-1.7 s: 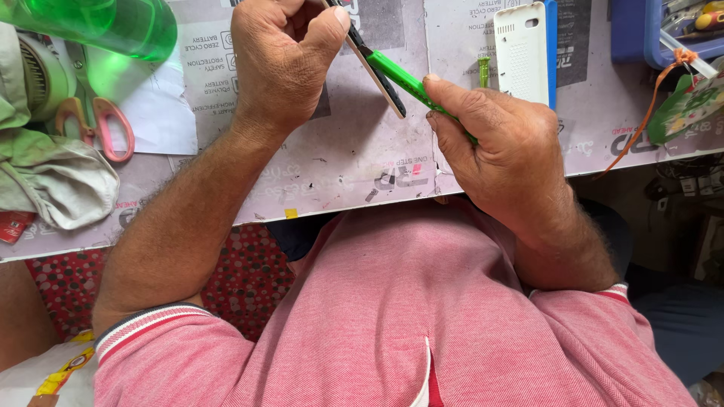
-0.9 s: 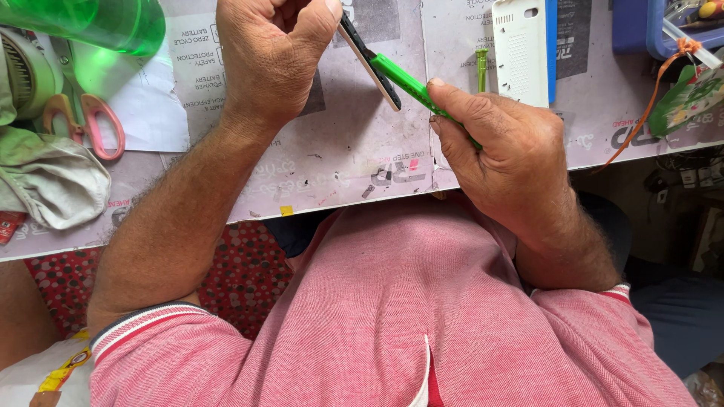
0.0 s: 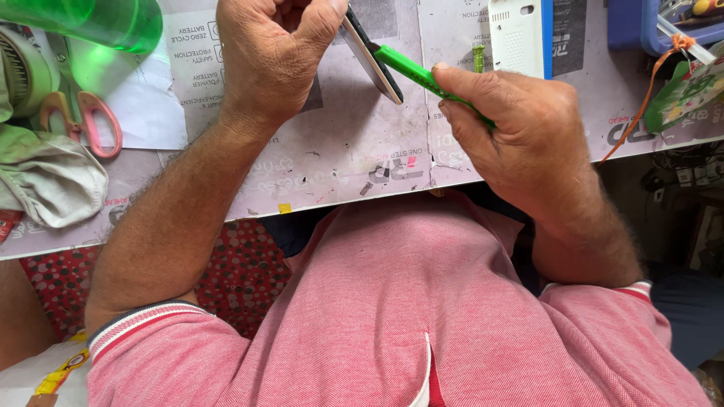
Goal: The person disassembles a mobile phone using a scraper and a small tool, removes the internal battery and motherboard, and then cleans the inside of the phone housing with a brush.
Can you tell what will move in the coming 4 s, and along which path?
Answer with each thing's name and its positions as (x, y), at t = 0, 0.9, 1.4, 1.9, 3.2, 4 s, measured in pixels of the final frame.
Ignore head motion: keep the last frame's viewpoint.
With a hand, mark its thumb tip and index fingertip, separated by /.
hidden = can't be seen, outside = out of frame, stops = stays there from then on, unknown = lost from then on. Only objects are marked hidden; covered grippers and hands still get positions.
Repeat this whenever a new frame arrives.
black mobile phone with white rim: (365, 47) (364, 53) (365, 52) (362, 62) (375, 61) (376, 61)
left hand: outside/(335, 15) (342, 4)/(339, 24) (338, 30)/(349, 11) (342, 35)/(347, 17) (377, 53)/outside (374, 44)/outside
right hand: (439, 101)/(441, 73) (449, 113)/(445, 82) (454, 103)/(434, 82) (454, 113)/(431, 90) (443, 102)/(446, 65) (443, 102)/(455, 71)

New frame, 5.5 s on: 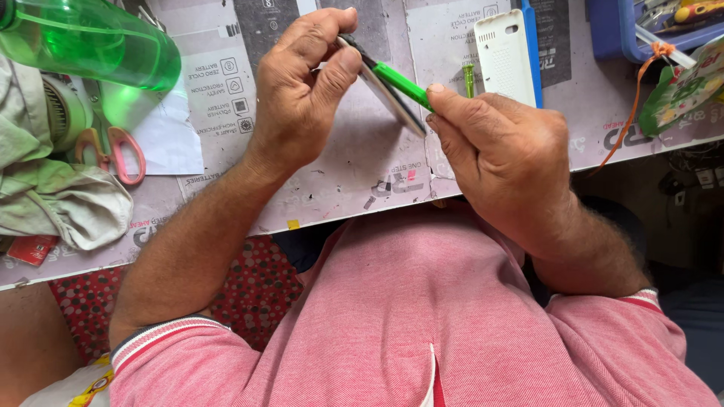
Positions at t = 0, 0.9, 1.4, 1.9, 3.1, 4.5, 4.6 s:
black mobile phone with white rim: (381, 86) (382, 92) (375, 89) (379, 93) (379, 92) (370, 90) (365, 88)
green utility knife: (421, 96) (421, 109) (438, 129) (442, 129) (435, 113) hidden hidden
left hand: (361, 55)/(355, 20) (343, 45)/(354, 61) (334, 42)/(345, 66) (346, 40)/(349, 70) (359, 54)/(358, 57) (342, 41)/(344, 58) (334, 36)/(342, 53)
right hand: (428, 116)/(431, 89) (429, 130)/(431, 102) (444, 147)/(447, 122) (450, 149)/(454, 124) (444, 132)/(427, 95) (449, 58)/(439, 44) unknown

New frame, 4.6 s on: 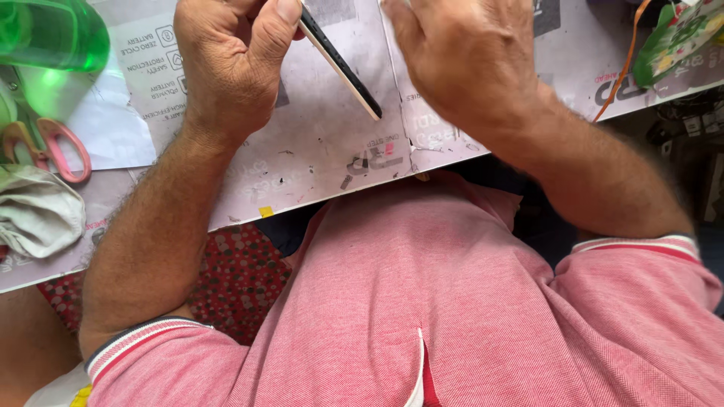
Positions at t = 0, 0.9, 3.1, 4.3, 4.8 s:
black mobile phone with white rim: (333, 59) (315, 19) (307, 14) (332, 61) (332, 54)
flat dark metal scraper blade: hidden hidden outside (419, 2) (413, 4)
left hand: (289, 1)/(302, 21) (289, 1)/outside outside (314, 34)/outside (324, 27)/outside

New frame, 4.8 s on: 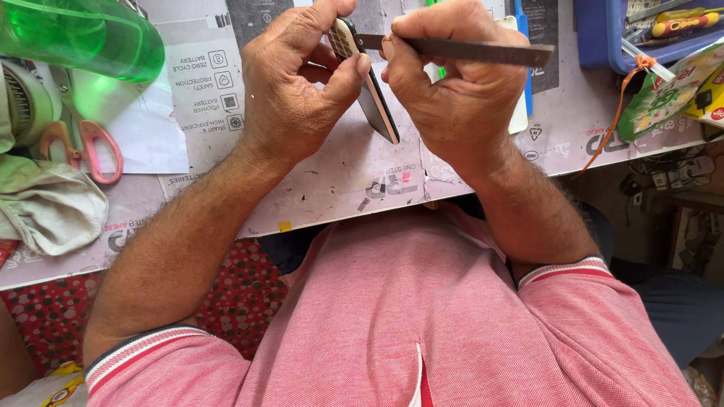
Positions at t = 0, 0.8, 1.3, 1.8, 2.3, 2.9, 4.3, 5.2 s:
flat dark metal scraper blade: (455, 50) (439, 56) (425, 59) (440, 72) (432, 54) (423, 70) (439, 64) (424, 76)
left hand: (362, 57)/(350, 13) (346, 27)/(353, 25) (340, 13)/(358, 27) (337, 18)/(346, 54) (332, 25)/(340, 58) (332, 23)/(341, 58) (343, 46)/(346, 61) (349, 33)/(344, 65)
right hand: (390, 36)/(403, 33) (386, 43)/(391, 45) (384, 45)/(386, 50) (391, 63)/(394, 65) (386, 65)/(385, 52) (386, 66)/(388, 65) (388, 75)/(390, 67) (391, 76)/(392, 78)

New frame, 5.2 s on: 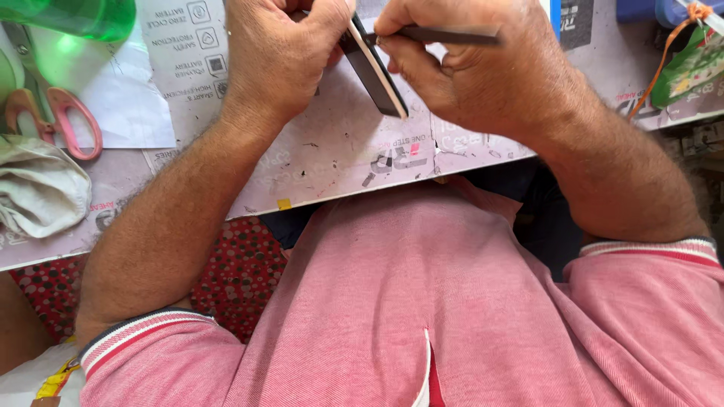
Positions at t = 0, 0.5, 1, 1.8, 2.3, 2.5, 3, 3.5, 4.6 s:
black mobile phone with white rim: (369, 61) (367, 70) (370, 69) (348, 66) (368, 61) (372, 50) (361, 89) (347, 125) (343, 136)
flat dark metal scraper blade: (434, 36) (492, 125) (503, 143) (475, 158) (453, 110) (466, 99) (443, 56) (413, 76) (422, 83)
left hand: outside/(344, 26) (339, 26)/(356, 10) (341, 37)/outside (316, 24)/outside (327, 52)/outside (341, 52)/outside (354, 144)/(309, 100) (350, 181)/(305, 152) (325, 179)/(287, 152)
right hand: (396, 37)/(397, 38) (425, 124)/(434, 106) (432, 140)/(447, 119) (413, 153)/(422, 127) (432, 124)/(425, 121) (439, 111)/(425, 105) (438, 67)/(408, 67) (407, 88)/(385, 84) (414, 99)/(390, 100)

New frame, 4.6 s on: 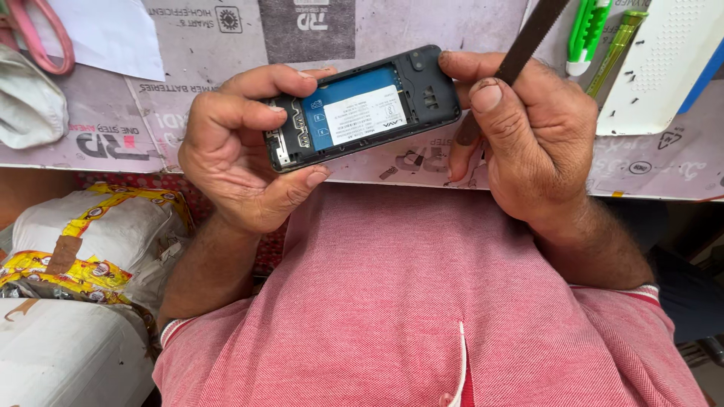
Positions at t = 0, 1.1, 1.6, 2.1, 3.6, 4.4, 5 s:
flat dark metal scraper blade: (516, 59) (516, 65) (492, 26) (499, 25) (530, 25) (527, 23) (501, 39)
left hand: (322, 164)/(273, 111) (321, 170)/(270, 117) (331, 163)/(256, 112) (331, 155)/(257, 113) (357, 153)/(192, 101) (355, 160)/(188, 56) (352, 190)/(200, 47)
right hand: (492, 88)/(452, 64) (486, 95)/(452, 73) (475, 96)/(447, 63) (484, 95)/(456, 61) (471, 77)/(448, 58) (474, 67)/(449, 40) (473, 72)/(444, 53)

